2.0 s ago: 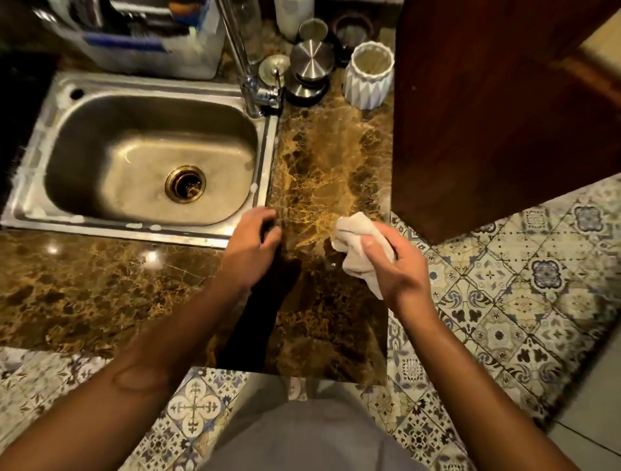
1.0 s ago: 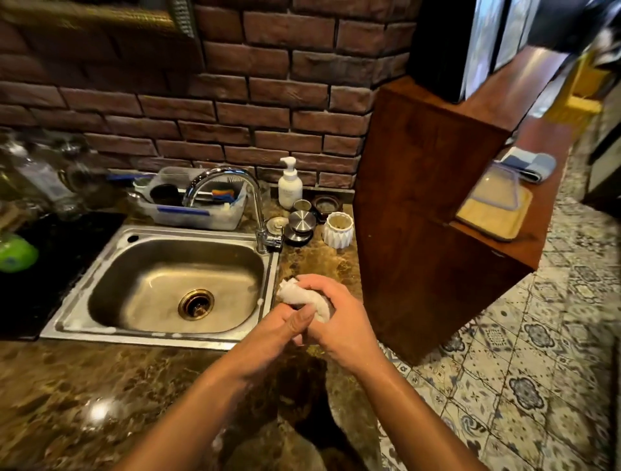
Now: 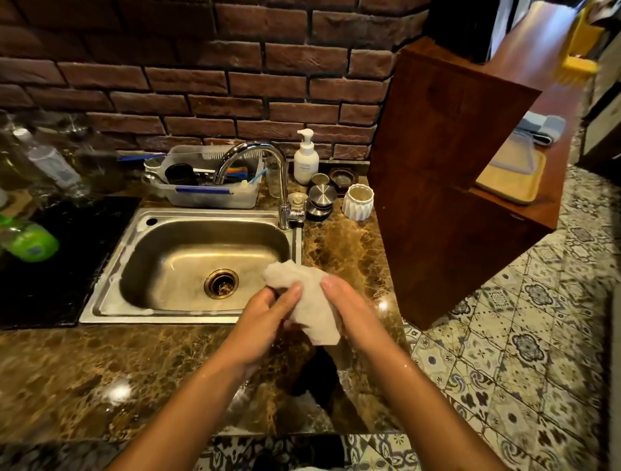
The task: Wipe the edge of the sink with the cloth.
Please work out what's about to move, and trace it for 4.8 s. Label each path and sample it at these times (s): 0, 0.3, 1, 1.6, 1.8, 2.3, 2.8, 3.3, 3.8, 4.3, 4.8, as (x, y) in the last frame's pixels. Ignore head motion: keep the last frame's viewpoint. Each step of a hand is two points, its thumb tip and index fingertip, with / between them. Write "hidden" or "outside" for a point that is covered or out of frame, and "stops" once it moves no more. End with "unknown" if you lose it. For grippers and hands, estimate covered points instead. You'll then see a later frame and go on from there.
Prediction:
white cloth: (307, 299) (324, 288) (312, 299) (296, 267) (297, 253) (302, 241) (299, 242) (301, 240) (298, 241) (302, 240) (305, 246)
left hand: (303, 289)/(309, 286) (314, 281)/(314, 285) (293, 287)/(294, 284) (274, 258)/(276, 263) (275, 244)/(278, 250) (280, 231)/(280, 238) (274, 235)/(276, 240) (268, 270)/(268, 269) (292, 289)/(273, 277) (289, 291)/(271, 295) (303, 302)/(272, 297)
right hand: (320, 283)/(308, 283) (337, 285)/(333, 276) (330, 285)/(327, 282) (314, 263)/(316, 256) (313, 245)/(314, 236) (317, 235)/(330, 222) (311, 231)/(327, 221) (285, 247)/(280, 238) (286, 247)/(282, 245) (289, 248)/(286, 249) (287, 252)/(282, 253)

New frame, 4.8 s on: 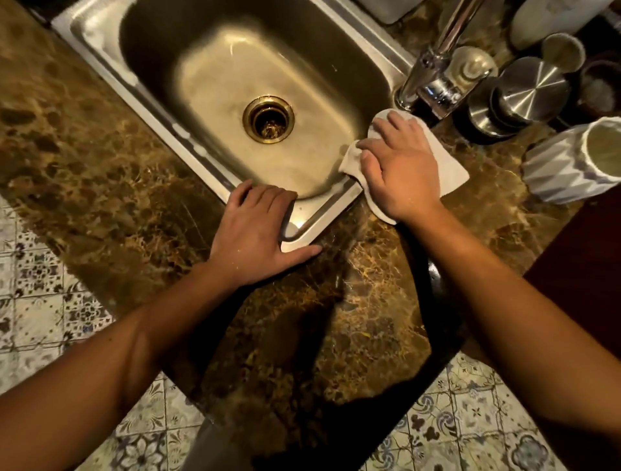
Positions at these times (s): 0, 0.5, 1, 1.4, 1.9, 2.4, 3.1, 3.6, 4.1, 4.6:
white cloth: (403, 165) (383, 190) (384, 194) (374, 193) (365, 203) (331, 226) (367, 199) (366, 193) (342, 217) (295, 242)
left hand: (319, 244)/(290, 197) (317, 240)/(290, 196) (307, 236)/(282, 188) (190, 215)/(153, 176) stops
right hand: (365, 150)/(362, 145) (341, 176)/(347, 159) (343, 178)/(354, 156) (332, 178)/(341, 159) (320, 190)/(325, 179) (295, 208)/(292, 183) (325, 181)/(337, 166) (331, 173)/(335, 179) (306, 192)/(310, 197) (266, 239)/(266, 208)

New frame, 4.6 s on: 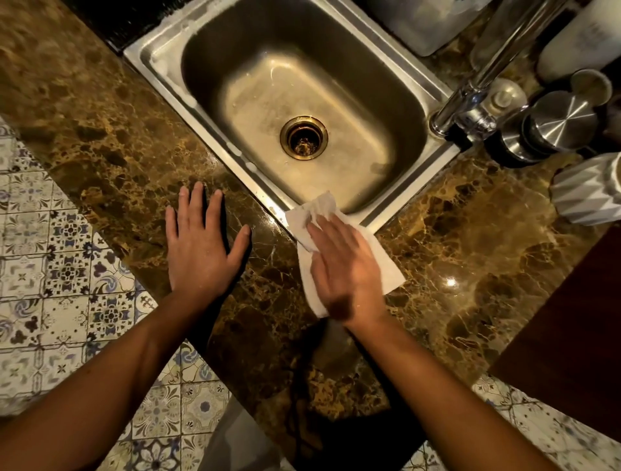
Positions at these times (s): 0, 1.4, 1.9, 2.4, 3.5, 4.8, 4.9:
white cloth: (340, 254) (305, 221) (341, 259) (326, 244) (391, 230) (355, 250) (351, 243)
right hand: (314, 251)/(312, 222) (278, 195)/(290, 188) (324, 263)/(317, 239) (293, 222)/(300, 213) (354, 206)/(368, 207) (331, 250)/(325, 234) (319, 234)/(320, 221)

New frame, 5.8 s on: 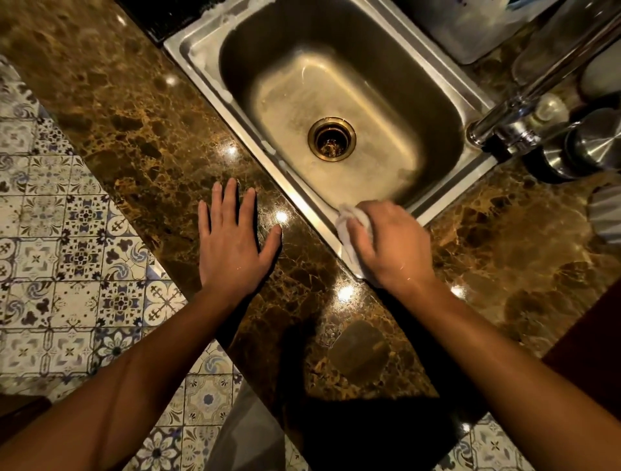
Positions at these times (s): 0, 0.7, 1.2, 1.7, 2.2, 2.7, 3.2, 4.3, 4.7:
white cloth: (374, 239) (369, 229) (404, 238) (347, 224) (352, 235) (368, 260) (366, 265) (364, 249) (355, 235)
left hand: (274, 222)/(244, 187) (275, 222)/(245, 186) (274, 222)/(245, 187) (274, 222)/(245, 187) (276, 223)/(245, 187) (273, 229)/(246, 191) (272, 235)/(254, 201) (274, 235)/(257, 202) (268, 237)/(258, 203)
right hand: (351, 217)/(356, 211) (355, 198)/(360, 198) (379, 210)/(390, 208) (317, 186)/(323, 192) (318, 219)/(331, 189) (332, 239)/(353, 215) (346, 230)/(353, 232) (329, 240)/(349, 211) (318, 207)/(338, 210)

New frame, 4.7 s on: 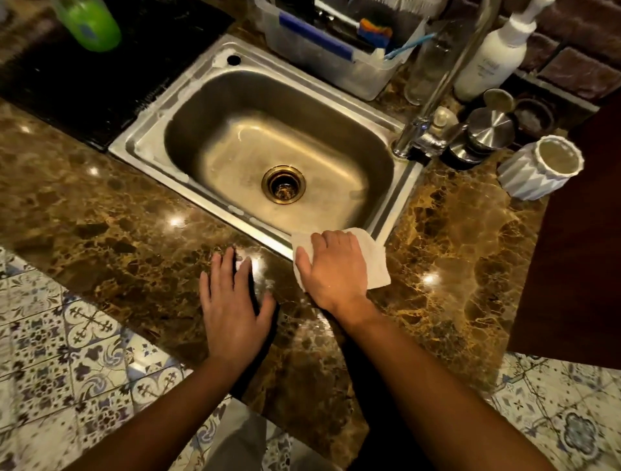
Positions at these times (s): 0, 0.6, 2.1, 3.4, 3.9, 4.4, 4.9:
white cloth: (340, 259) (339, 256) (257, 225) (316, 255) (240, 214) (231, 211) (314, 249)
left hand: (267, 288)/(246, 260) (190, 227)/(168, 200) stops
right hand: (302, 247)/(317, 243) (304, 240)/(314, 247) (229, 215)/(244, 198) (289, 253)/(294, 234) (217, 211)/(219, 189) (215, 210)/(213, 187) (291, 254)/(288, 230)

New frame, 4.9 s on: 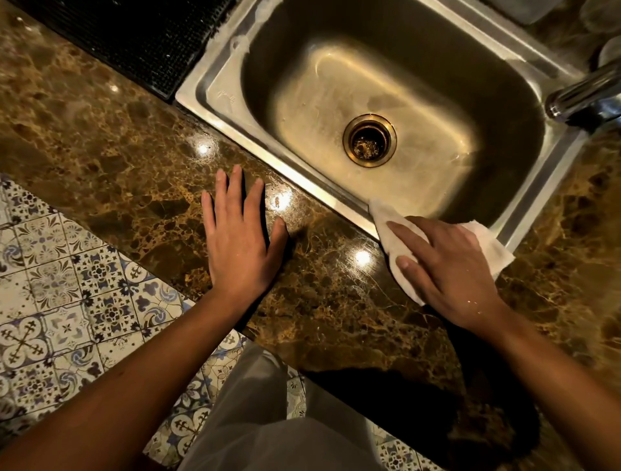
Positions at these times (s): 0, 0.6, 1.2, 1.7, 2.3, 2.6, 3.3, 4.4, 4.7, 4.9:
white cloth: (433, 251) (334, 198) (298, 171) (399, 234) (288, 162) (245, 126) (381, 225) (237, 110) (289, 164) (309, 184)
left hand: (278, 216)/(252, 177) (263, 212)/(246, 176) (234, 202)/(205, 163) (231, 202)/(203, 165) (231, 204)/(203, 164) (228, 205)/(204, 164) (170, 162)/(148, 121) (170, 161)/(146, 116) (168, 161)/(148, 121) (166, 165)/(151, 126)
right hand: (403, 254)/(395, 220) (312, 194)/(309, 160) (279, 174)/(275, 139) (376, 238)/(369, 203) (261, 162)/(264, 128) (222, 128)/(226, 93) (360, 231)/(355, 194) (205, 108)/(219, 74) (263, 163)/(266, 135) (283, 176)/(291, 149)

